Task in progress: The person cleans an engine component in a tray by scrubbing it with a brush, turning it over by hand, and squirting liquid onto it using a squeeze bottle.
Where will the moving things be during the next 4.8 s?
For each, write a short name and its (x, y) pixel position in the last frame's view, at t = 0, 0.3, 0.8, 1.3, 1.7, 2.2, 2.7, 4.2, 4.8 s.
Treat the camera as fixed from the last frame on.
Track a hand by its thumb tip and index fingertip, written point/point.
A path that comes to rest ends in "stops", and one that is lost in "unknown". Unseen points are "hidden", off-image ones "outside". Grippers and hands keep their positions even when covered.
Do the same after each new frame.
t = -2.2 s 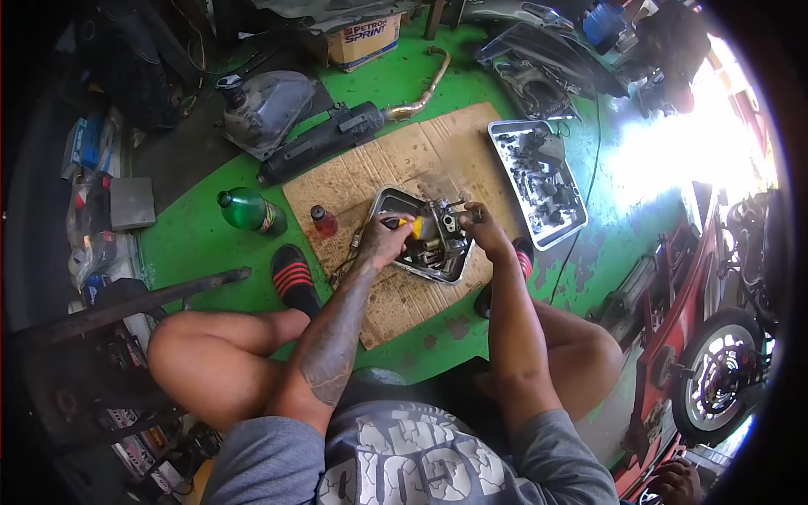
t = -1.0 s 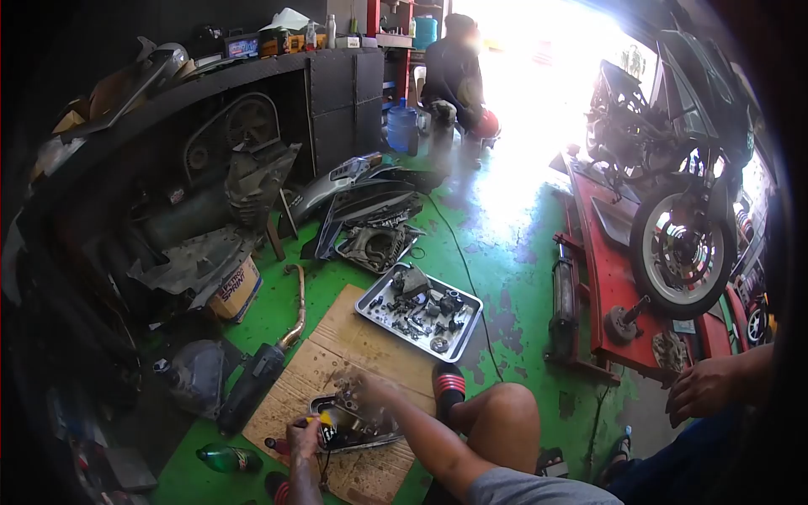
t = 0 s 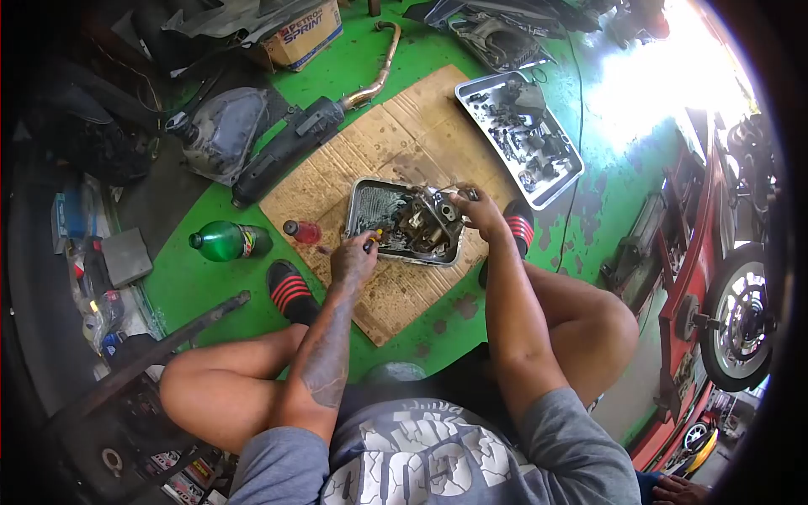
yellow and black handled brush: (375, 237) (370, 231) (363, 226) (402, 231) (404, 232) (383, 231) (401, 221) (374, 228) (374, 234)
left hand: (376, 244)/(374, 236) (370, 240)/(369, 233) (364, 230)/(361, 224) (400, 241)/(403, 230) (400, 242)/(404, 233) (381, 243)/(384, 233) (394, 232)/(396, 222) (372, 237)/(376, 230) (373, 243)/(376, 232)

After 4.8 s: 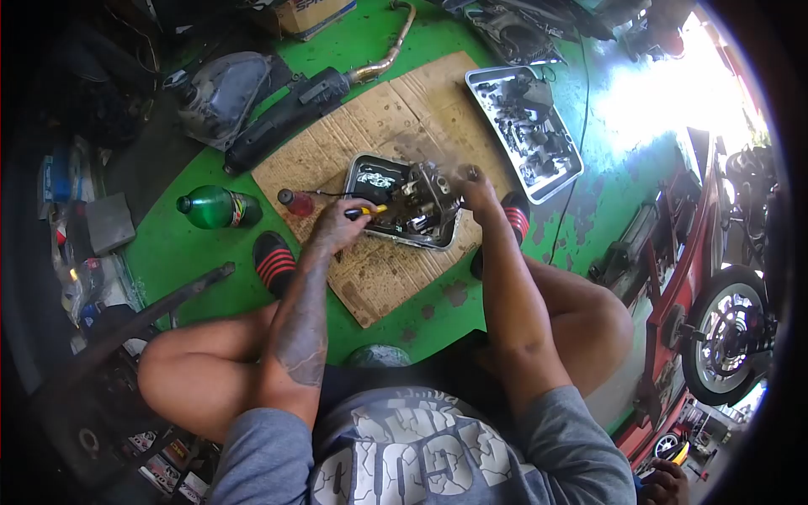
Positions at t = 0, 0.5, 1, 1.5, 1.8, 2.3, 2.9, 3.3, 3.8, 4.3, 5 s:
yellow and black handled brush: (372, 211) (427, 230) (424, 231) (423, 233) (428, 237) (365, 222) (380, 209) (373, 205) (384, 203) (391, 206) (345, 217)
left hand: (371, 219)/(375, 208) (424, 239)/(428, 228) (426, 238)/(428, 227) (422, 245)/(425, 234) (428, 248)/(429, 233) (366, 236)/(367, 227) (382, 209)/(382, 201) (375, 209)/(379, 202) (382, 210)/(386, 204) (386, 213)/(392, 203) (345, 223)/(347, 213)
right hand: (447, 172)/(459, 170) (446, 168)/(458, 167) (442, 170)/(457, 164) (442, 172)/(453, 165) (437, 172)/(452, 165) (454, 168)/(461, 170) (463, 177)/(462, 178) (467, 182)/(464, 183) (463, 180)/(462, 181) (459, 170)/(459, 178) (461, 183)/(456, 193)

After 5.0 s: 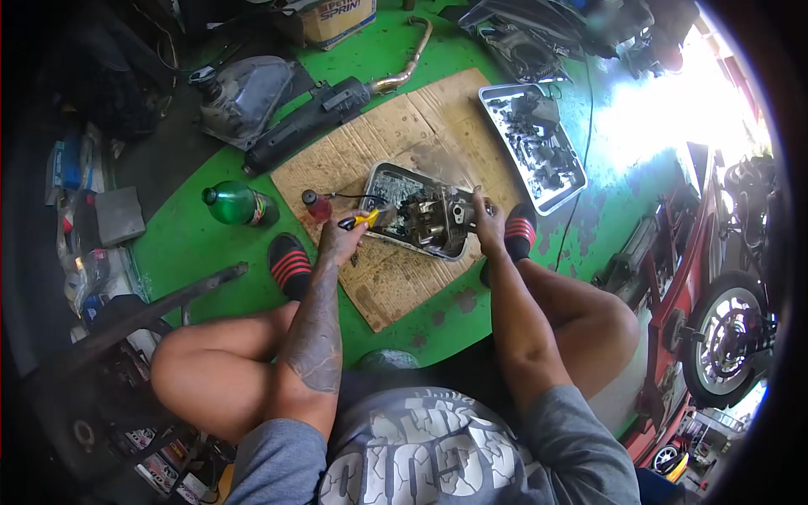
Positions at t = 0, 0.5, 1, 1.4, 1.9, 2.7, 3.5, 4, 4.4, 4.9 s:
yellow and black handled brush: (366, 220) (362, 216) (368, 192) (390, 190) (409, 199) (383, 204) (396, 190) (412, 204) (399, 203) (421, 222)
left hand: (366, 226)/(368, 217) (363, 220)/(363, 212) (369, 198)/(370, 188) (392, 201)/(397, 192) (402, 209)/(409, 200) (383, 211)/(385, 203) (394, 197)/(398, 189) (404, 208)/(410, 201) (389, 211)/(396, 204) (417, 226)/(426, 220)
right hand: (476, 192)/(471, 202) (495, 180)/(479, 194) (492, 217)/(472, 222) (489, 219)/(469, 227) (486, 215)/(470, 221) (483, 200)/(471, 208) (480, 195)/(468, 209) stops

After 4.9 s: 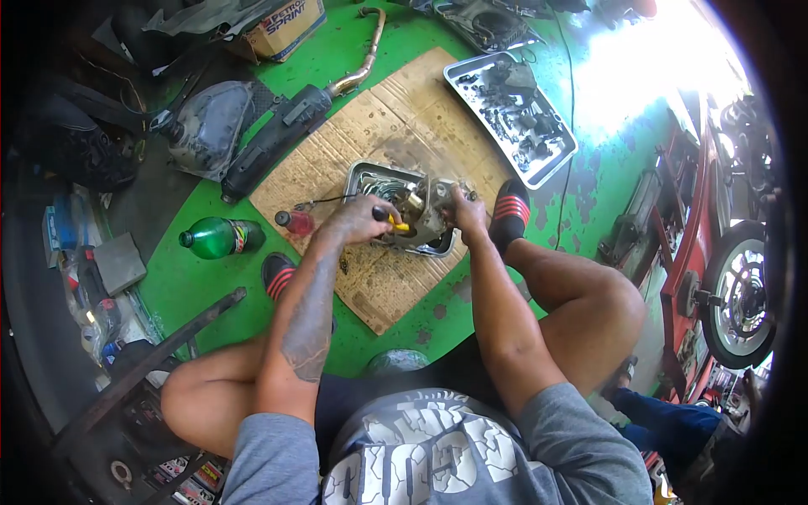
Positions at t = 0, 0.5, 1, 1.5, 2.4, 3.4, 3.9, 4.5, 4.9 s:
yellow and black handled brush: (395, 223) (371, 216) (384, 178) (391, 190) (355, 205) (359, 205) (372, 190) (402, 183) (383, 191)
left hand: (391, 229)/(400, 220) (364, 225)/(371, 213) (381, 182)/(384, 175) (388, 194)/(390, 185) (353, 213)/(354, 202) (357, 210)/(360, 201) (371, 199)/(374, 190) (394, 192)/(398, 181) (382, 194)/(387, 186)

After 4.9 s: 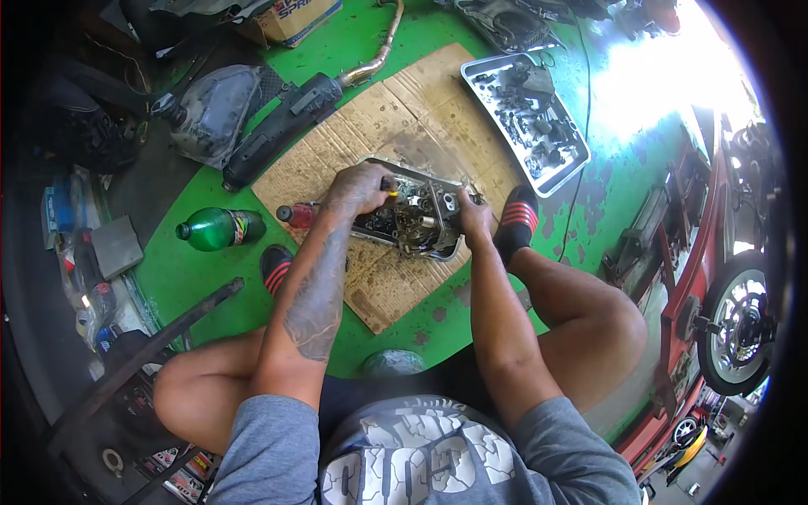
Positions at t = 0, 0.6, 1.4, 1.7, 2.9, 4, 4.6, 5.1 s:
yellow and black handled brush: (391, 192) (397, 177) (363, 209) (352, 206) (388, 208) (376, 221) (391, 196) (343, 189)
metal engine cylinder head with wire: (427, 216) (429, 215) (414, 213) (413, 211) (419, 207) (419, 186) (425, 187) (402, 181)
left hand: (390, 195)/(396, 186) (395, 177)/(404, 171) (362, 216)/(364, 206) (352, 214)/(351, 202) (381, 218)/(383, 207) (376, 232)/(375, 224) (388, 198)/(388, 192) (346, 195)/(348, 187)
right hand: (458, 184)/(464, 207) (460, 190)/(470, 209) (454, 192)/(461, 201) (463, 188)/(465, 198) (463, 205)/(450, 211) (460, 194)/(458, 215) (450, 199)/(455, 169) (416, 197)/(423, 166)

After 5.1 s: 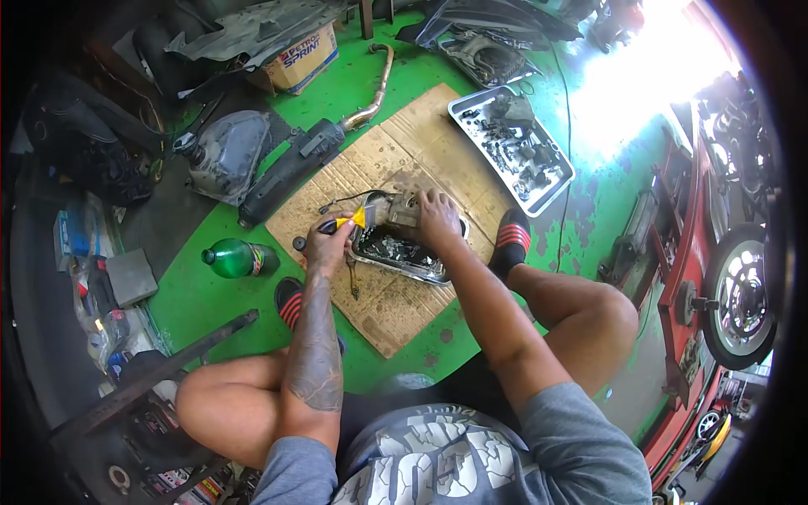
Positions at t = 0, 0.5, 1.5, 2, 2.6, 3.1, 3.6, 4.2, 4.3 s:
yellow and black handled brush: (352, 220) (378, 212) (369, 220) (378, 224) (370, 223) (377, 215) (384, 207) (372, 217) (353, 221)
metal engine cylinder head with wire: (403, 212) (414, 220) (409, 226) (413, 223) (413, 238) stops
left hand: (355, 225)/(356, 218) (377, 212)/(379, 202) (365, 228)/(369, 218) (368, 231)/(365, 231) (369, 226)/(370, 222) (385, 214)/(386, 211) (382, 206)/(382, 201) (371, 221)/(372, 213) (360, 226)/(359, 219)
right hand: (416, 225)/(420, 197) (418, 236)/(424, 218) (422, 249)/(427, 224) (426, 249)/(431, 238) (420, 254)/(432, 235) (419, 260)/(430, 241) (419, 261)/(430, 246) (420, 260)/(430, 243) (421, 254)/(432, 238)

